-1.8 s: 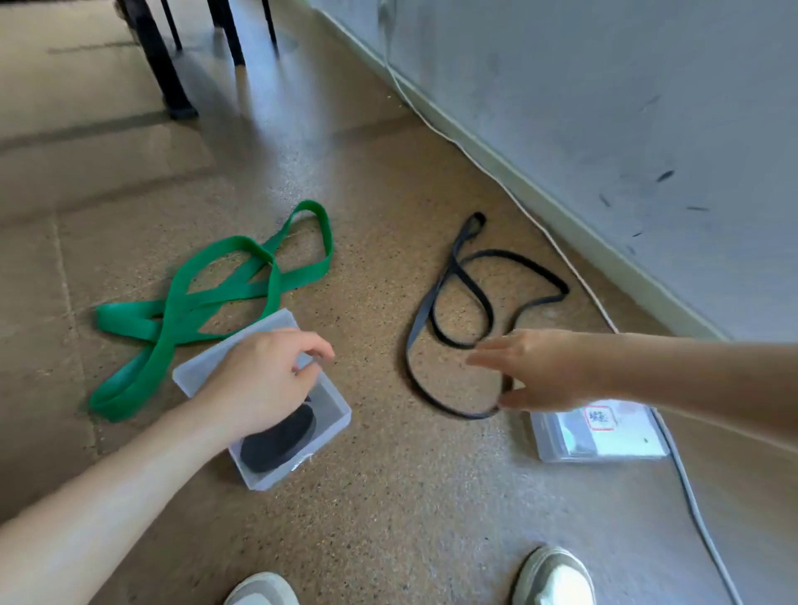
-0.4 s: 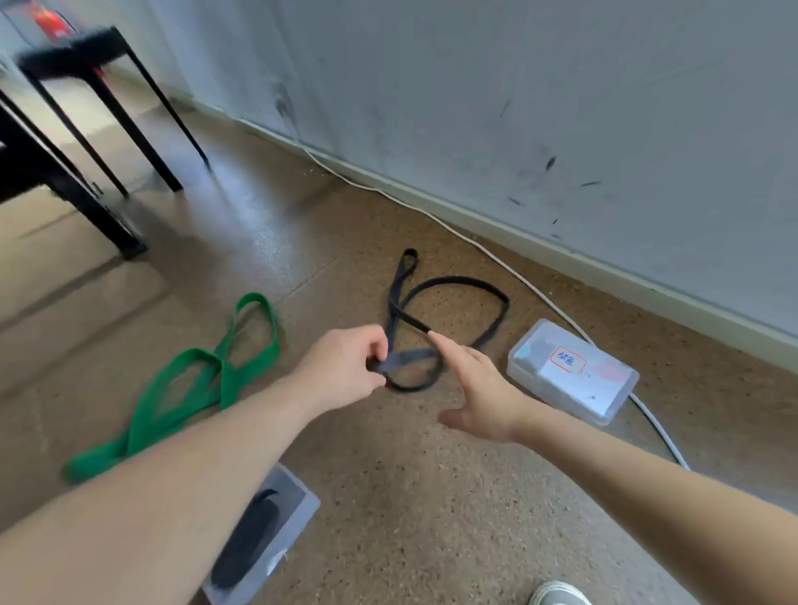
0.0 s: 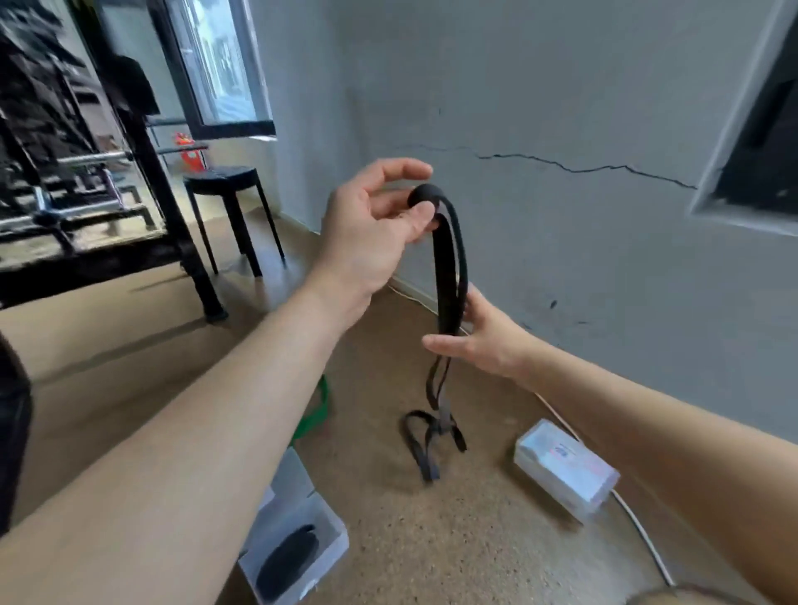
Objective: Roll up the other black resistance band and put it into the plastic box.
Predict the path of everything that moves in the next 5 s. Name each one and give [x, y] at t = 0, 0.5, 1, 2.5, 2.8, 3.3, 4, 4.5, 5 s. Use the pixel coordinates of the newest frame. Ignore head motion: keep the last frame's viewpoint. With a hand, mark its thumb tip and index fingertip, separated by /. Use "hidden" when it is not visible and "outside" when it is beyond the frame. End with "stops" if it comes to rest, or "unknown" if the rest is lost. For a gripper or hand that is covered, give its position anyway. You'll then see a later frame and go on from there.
black resistance band: [446, 318] [414, 395] [388, 390] [371, 338] [385, 305] [403, 389] [480, 387] [451, 420] [414, 402]
left hand: [426, 212]/[430, 176] [302, 179]/[322, 154] [379, 208]/[382, 199] [413, 364]/[410, 314] [389, 413]/[392, 401] [390, 305]/[399, 316] [363, 368]/[369, 369] [443, 325]/[459, 310] [406, 281]/[392, 250]
right hand: [418, 341]/[436, 280] [381, 360]/[368, 345] [362, 321]/[366, 290] [394, 206]/[390, 224] [464, 99]/[462, 121] [398, 379]/[394, 379] [484, 249]/[483, 245] [451, 259]/[452, 273] [412, 290]/[402, 293]

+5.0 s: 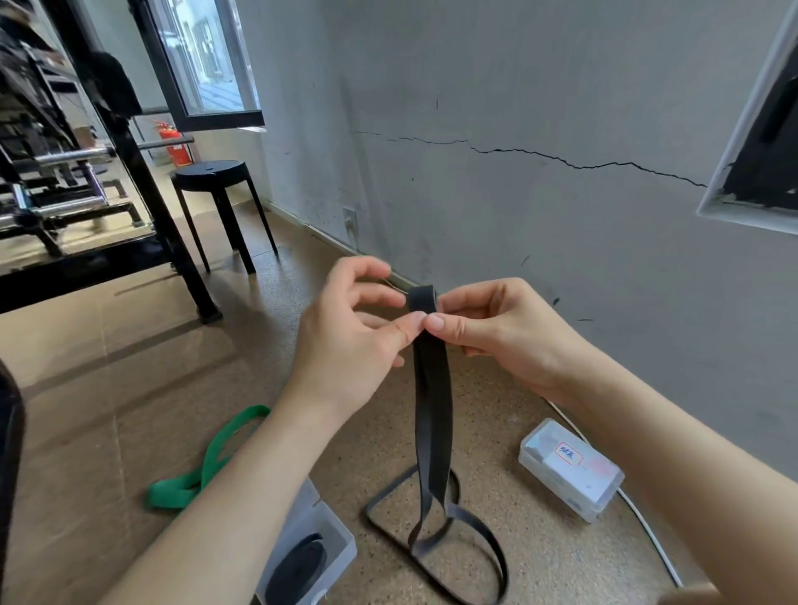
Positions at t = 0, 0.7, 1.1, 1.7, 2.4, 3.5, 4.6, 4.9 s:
black resistance band: [434, 443] [422, 427] [424, 430] [418, 433] [406, 419] [421, 410] [451, 415] [447, 403]
left hand: [420, 310]/[404, 278] [369, 266]/[375, 244] [366, 262]/[374, 244] [413, 293]/[407, 265] [395, 297]/[395, 274] [414, 318]/[412, 293] [413, 365]/[432, 331] [430, 361]/[429, 314]
right hand: [429, 324]/[416, 321] [409, 349]/[387, 359] [398, 376]/[389, 341] [395, 314]/[394, 327] [397, 316]/[379, 296] [412, 313]/[413, 305] [408, 351]/[396, 329] [405, 333]/[409, 309]

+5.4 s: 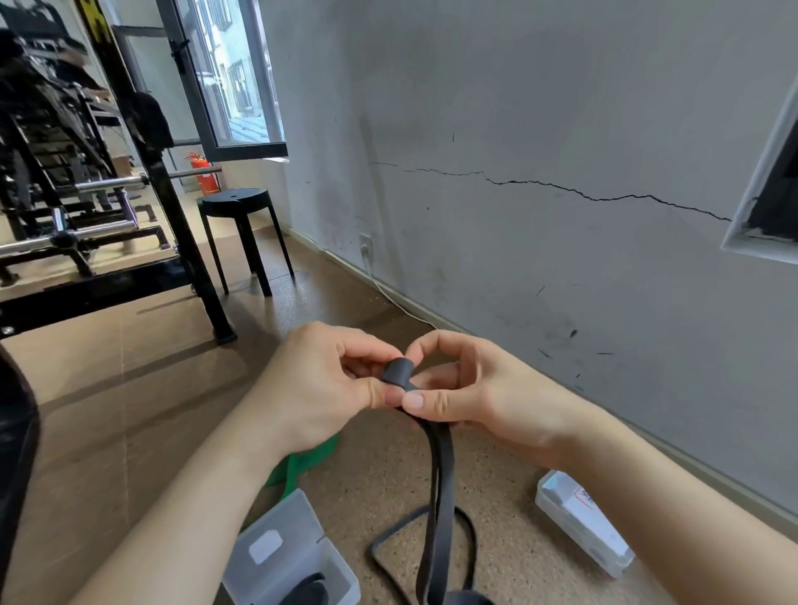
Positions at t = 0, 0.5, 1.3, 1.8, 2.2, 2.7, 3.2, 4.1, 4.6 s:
black resistance band: [443, 474] [422, 496] [439, 526] [414, 507] [450, 518] [435, 504] [464, 499] [445, 470] [452, 482]
left hand: [408, 397]/[420, 361] [416, 415]/[418, 372] [413, 432]/[417, 400] [427, 405]/[433, 363] [402, 405]/[414, 380] [425, 413]/[427, 371] [401, 400]/[401, 375] [407, 367]/[410, 345] [391, 372]/[397, 343]
right hand: [402, 401]/[401, 371] [410, 390]/[424, 357] [392, 388]/[414, 383] [407, 374]/[439, 351] [389, 375]/[412, 379] [409, 376]/[444, 353] [397, 429]/[419, 372] [412, 352]/[451, 322] [397, 412]/[404, 348]

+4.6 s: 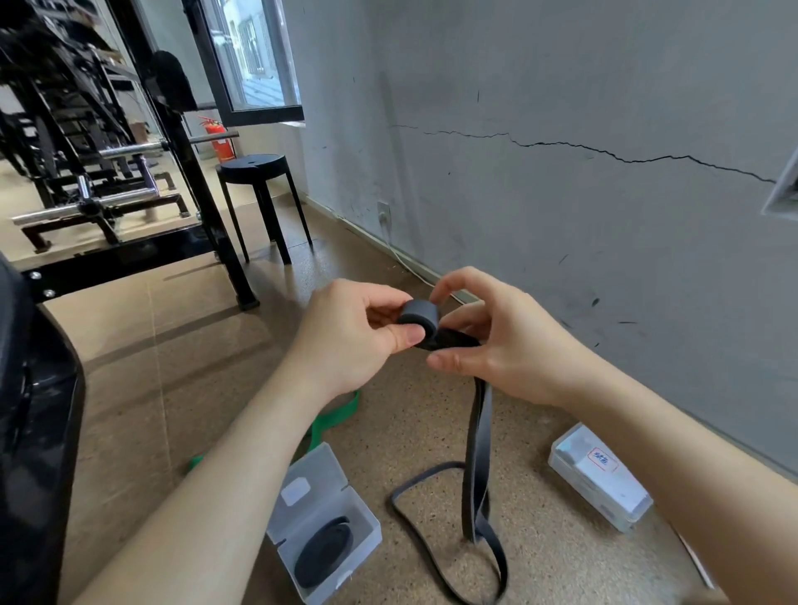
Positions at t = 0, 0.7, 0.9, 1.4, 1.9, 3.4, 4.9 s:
black resistance band: [479, 430] [485, 424] [474, 404] [480, 407] [475, 422] [466, 420] [458, 393]
left hand: [421, 329]/[426, 301] [430, 329]/[435, 302] [442, 313]/[446, 294] [419, 308]/[420, 284] [433, 342]/[435, 328] [428, 349]/[434, 332] [453, 339]/[441, 307]
right hand: [427, 365]/[434, 306] [433, 335]/[455, 300] [438, 305]/[475, 280] [427, 348]/[429, 285] [432, 312]/[418, 320] [433, 314]/[422, 302] [458, 300]/[448, 304]

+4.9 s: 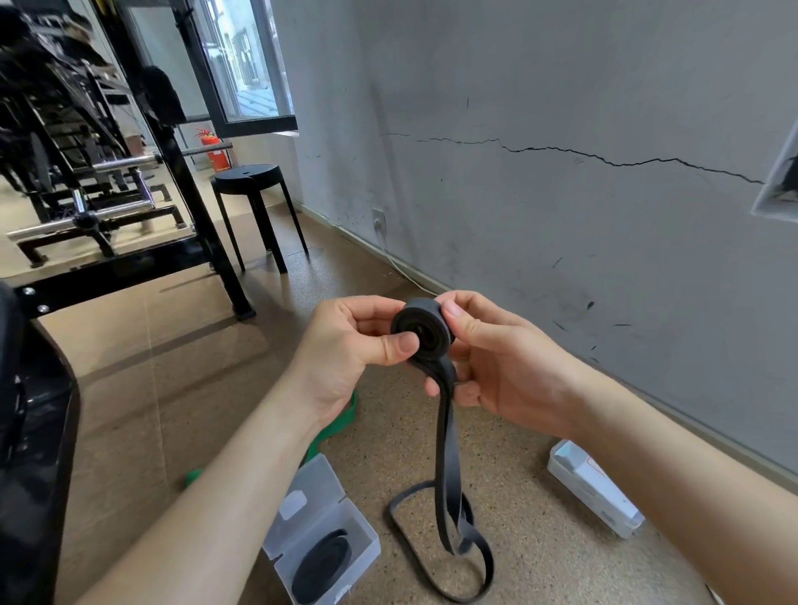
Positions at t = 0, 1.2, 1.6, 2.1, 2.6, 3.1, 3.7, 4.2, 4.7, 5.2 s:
black resistance band: [445, 405] [454, 407] [458, 390] [449, 409] [460, 416] [462, 386] [468, 382] [469, 383] [455, 372] [474, 416]
left hand: [438, 352]/[426, 318] [406, 322]/[402, 318] [416, 340]/[416, 308] [392, 330]/[392, 299] [383, 354]/[391, 319] [430, 325]/[429, 310] [413, 317]/[400, 306] [432, 318]/[428, 312] [408, 359]/[413, 340] [412, 369]/[395, 368]
right hand: [442, 311]/[434, 315] [410, 341]/[438, 286] [412, 337]/[442, 285] [403, 374]/[408, 295] [404, 374]/[402, 318] [429, 314]/[448, 288] [435, 313]/[458, 293] [437, 312]/[458, 292] [420, 392]/[416, 323] [405, 371]/[414, 322]

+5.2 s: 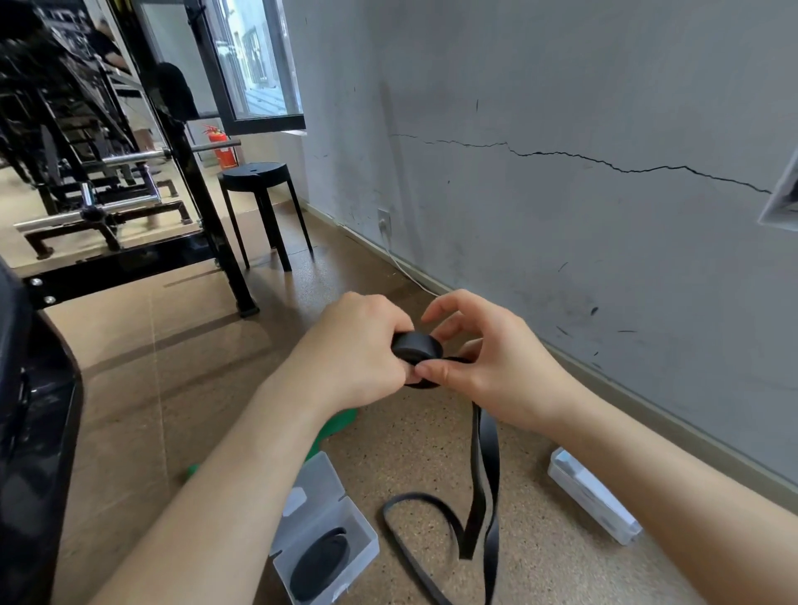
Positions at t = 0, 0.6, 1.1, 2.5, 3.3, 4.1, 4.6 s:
black resistance band: [481, 414] [465, 362] [448, 372] [483, 364] [447, 348] [452, 360] [469, 344]
left hand: [420, 366]/[404, 365] [447, 321]/[444, 311] [437, 345]/[435, 317] [432, 314]/[433, 310] [425, 288]/[426, 293] [414, 347]/[417, 329] [436, 306]/[433, 291]
right hand: [414, 368]/[423, 320] [443, 303]/[464, 289] [427, 313]/[436, 284] [455, 309]/[458, 290] [415, 378]/[415, 305] [429, 370]/[424, 320] [446, 304]/[439, 296]

